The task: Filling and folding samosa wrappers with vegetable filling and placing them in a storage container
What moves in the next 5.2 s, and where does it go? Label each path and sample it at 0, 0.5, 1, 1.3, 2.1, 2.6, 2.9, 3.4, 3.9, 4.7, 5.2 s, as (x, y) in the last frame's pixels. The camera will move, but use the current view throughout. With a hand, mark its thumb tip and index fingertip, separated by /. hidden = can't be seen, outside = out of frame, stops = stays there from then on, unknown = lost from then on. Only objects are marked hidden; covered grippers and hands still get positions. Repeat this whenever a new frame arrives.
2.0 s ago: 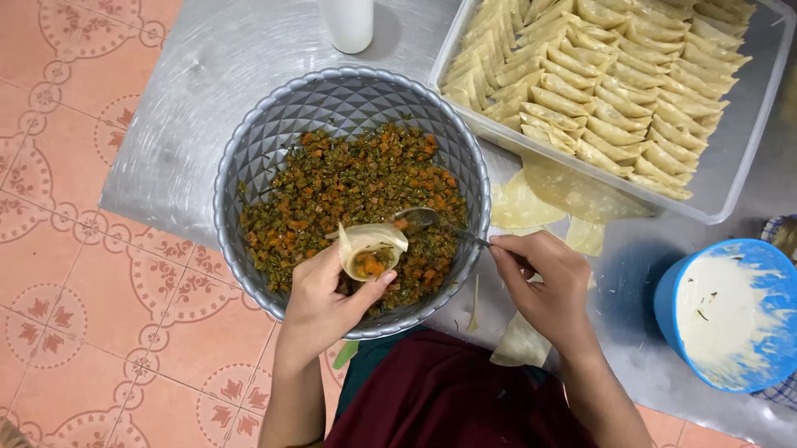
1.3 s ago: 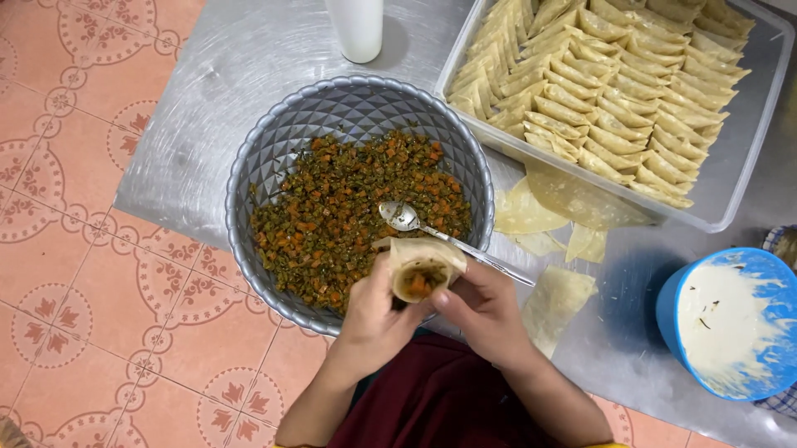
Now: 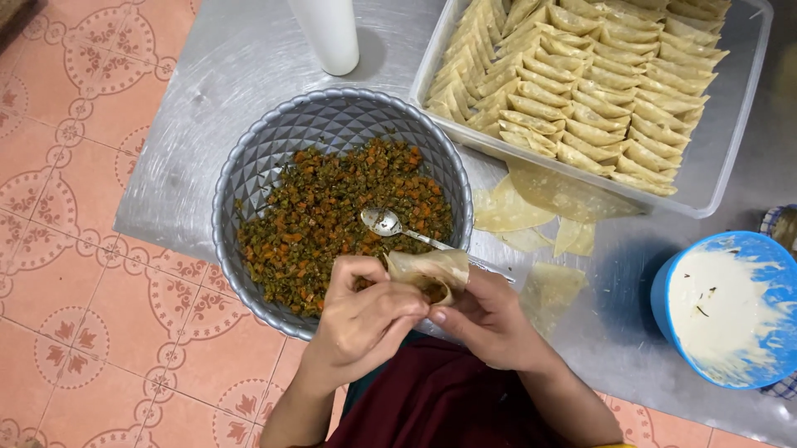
samosa wrapper: (430, 274) (420, 264) (405, 270) (419, 259) (410, 281) (407, 285) (428, 276) (489, 299) (512, 379) (547, 342) (576, 336)
left hand: (425, 303)/(419, 307) (425, 298)/(420, 287) (412, 300)/(406, 300) (356, 285)/(341, 285) (412, 314)/(414, 327) (413, 333)/(412, 300) (430, 300)/(424, 282) (481, 316)/(477, 303) (494, 371)/(501, 367) (529, 344)/(536, 316) (566, 355)/(583, 322)
right hand: (434, 311)/(417, 268) (423, 291)/(409, 272) (409, 296)/(397, 284) (429, 275)/(420, 259) (446, 298)/(448, 246) (463, 330)/(460, 244) (457, 315)/(487, 254) (500, 291)/(522, 247) (553, 357)/(520, 280) (552, 351)/(551, 328) (748, 308)/outside

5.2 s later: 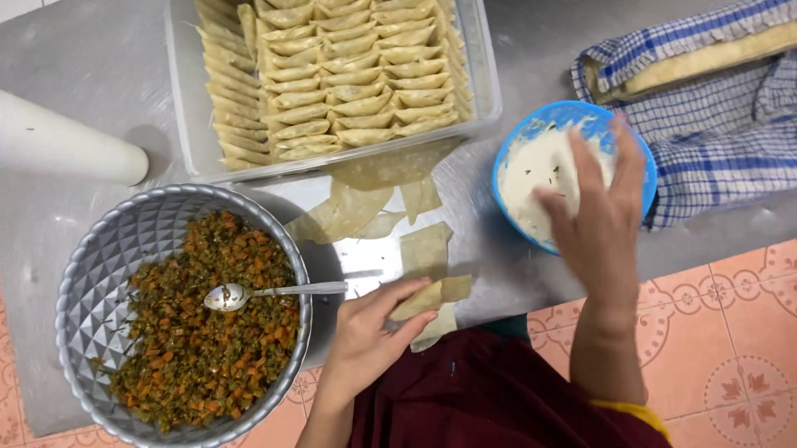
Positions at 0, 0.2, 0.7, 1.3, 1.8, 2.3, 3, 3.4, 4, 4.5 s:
samosa wrapper: (430, 297) (423, 298) (413, 274) (420, 284) (428, 300) (434, 310) (409, 304) (402, 314) (411, 317) (431, 294)
left hand: (433, 317)/(426, 282) (429, 308)/(411, 298) (430, 287)/(415, 252) (428, 305)/(415, 255) (442, 322)/(425, 264) (443, 336)/(437, 276) (415, 340)/(413, 274) (407, 352)/(395, 283) (406, 350)/(401, 291) (411, 319)/(418, 279)
right hand: (540, 189)/(573, 132) (540, 205)/(540, 198) (479, 332)/(432, 279) (575, 195)/(558, 205) (464, 323)/(438, 252) (534, 318)/(465, 264) (443, 363)/(408, 317) (442, 335)/(422, 258) (458, 321)/(426, 270) (452, 312)/(494, 267)

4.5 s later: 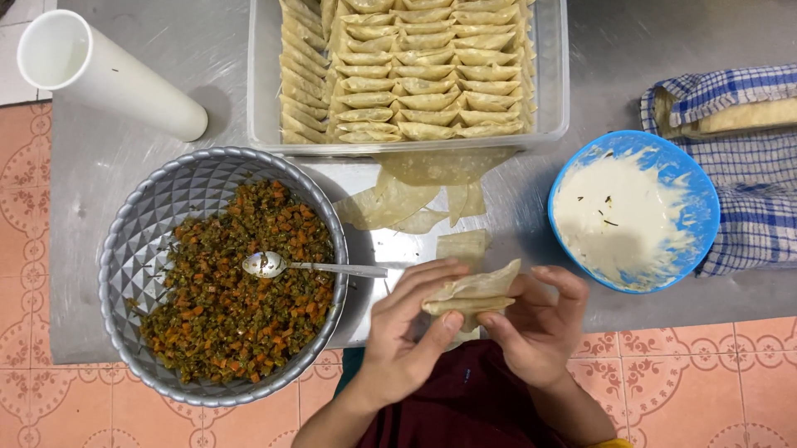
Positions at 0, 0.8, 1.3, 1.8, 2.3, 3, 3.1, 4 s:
samosa wrapper: (473, 295) (490, 323) (484, 308) stops
left hand: (457, 314)/(467, 277) (482, 351)/(467, 306) (467, 336)/(468, 305) (472, 335)/(470, 315) (481, 332)/(471, 315) (480, 332)/(467, 323) stops
right hand: (487, 317)/(539, 280) (530, 330)/(527, 267) (543, 274)/(545, 256) (538, 240)/(567, 242) (542, 250)/(578, 238) (538, 263)/(566, 257) (538, 261)/(566, 253) (556, 251)/(586, 225)

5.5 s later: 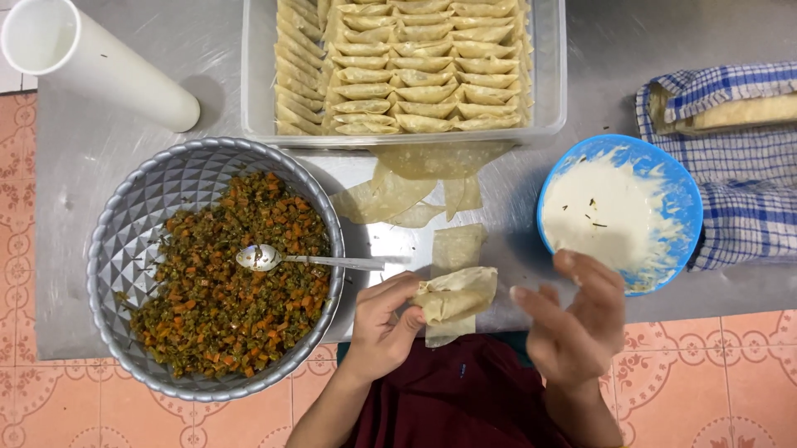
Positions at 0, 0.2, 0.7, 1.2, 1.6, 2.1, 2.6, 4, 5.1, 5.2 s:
samosa wrapper: (456, 296) (448, 298) (434, 310) (426, 292) (414, 286) (412, 292) (424, 311) hidden outside (320, 6)
left hand: (423, 312)/(417, 319) (419, 315)/(423, 307) (403, 318)/(425, 296) (410, 305)/(424, 297) (392, 297)/(410, 294) (378, 297)/(416, 293) (415, 307)/(414, 292) unknown
right hand: (548, 282)/(518, 293) (528, 292)/(495, 303) (482, 306)/(471, 266) (463, 306)/(456, 268) (478, 296)/(454, 297) (472, 338)/(479, 297) (456, 322)/(460, 312) (455, 246)/(451, 236) (441, 237)/(435, 228) (439, 240)/(433, 229)

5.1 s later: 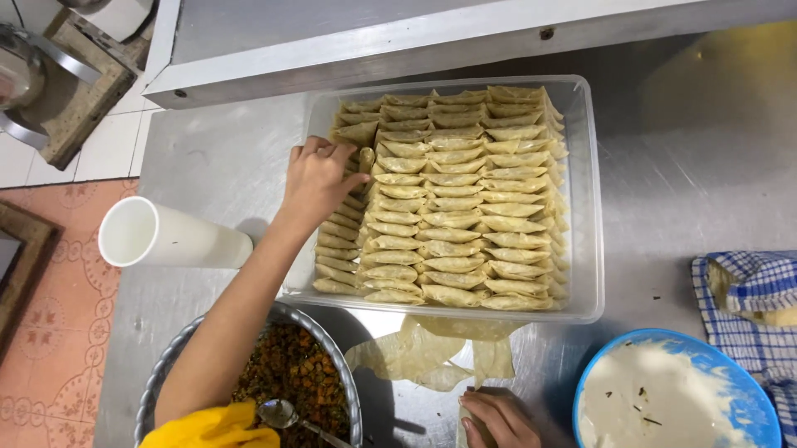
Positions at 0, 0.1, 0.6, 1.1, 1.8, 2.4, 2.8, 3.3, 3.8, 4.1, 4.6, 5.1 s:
samosa wrapper: (364, 161) (362, 162) (362, 152) (359, 148) (359, 140) (361, 146) hidden hidden hidden hidden hidden hidden
samosa wrapper: (466, 429) (466, 429) (466, 429) (466, 429) (466, 429) (466, 429) (466, 429) (466, 429) outside outside outside outside
left hand: (366, 182)/(348, 151) (364, 183)/(350, 152) (344, 166)/(353, 154) (335, 148)/(351, 149) (355, 140)/(345, 134) (347, 143)/(355, 139) (348, 168)/(352, 186) outside outside outside outside outside
right hand: (467, 413)/(460, 401) (465, 414)/(459, 400) (466, 417)/(457, 401) (460, 423)/(453, 402) (455, 427)/(453, 404) (453, 422)/(452, 407) (483, 415)/(483, 403) (492, 397)/(495, 375) outside outside outside outside

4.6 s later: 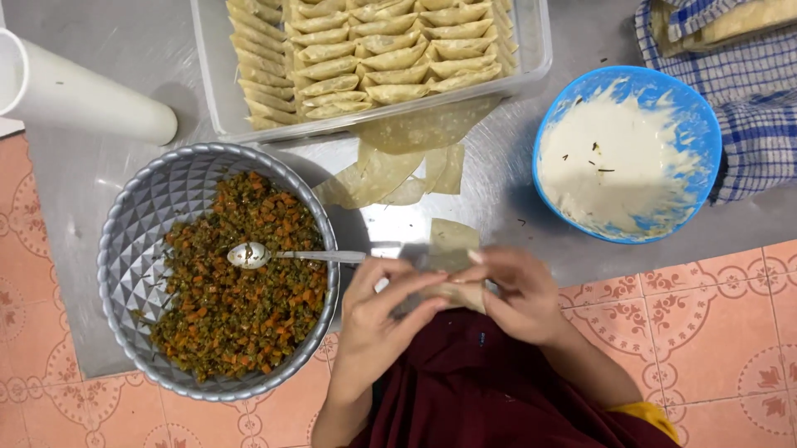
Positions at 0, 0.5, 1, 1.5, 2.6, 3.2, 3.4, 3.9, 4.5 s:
metal spoon: (296, 255) (296, 255) (296, 255) (296, 255) (296, 255) (296, 255) (286, 243) (238, 241) (256, 250)
samosa wrapper: (453, 268) (436, 269) (440, 252) (455, 314) (471, 333) (438, 309) (318, 307) (238, 311) (240, 304)
left hand: (444, 302)/(441, 274) (409, 285)/(414, 285) (419, 284)/(409, 280) (414, 321)/(399, 294) (387, 382)/(405, 361) (351, 379)/(361, 341) (251, 365)/(230, 336) (172, 324)/(161, 317) (180, 322)/(164, 314)
right hand: (468, 289)/(473, 254) (450, 272)/(464, 234) (434, 291)/(451, 215) (478, 301)/(455, 309) (464, 330)/(463, 323) (310, 263)/(279, 235) (309, 250)/(275, 234) (244, 246)/(243, 252) (256, 246)/(259, 251)

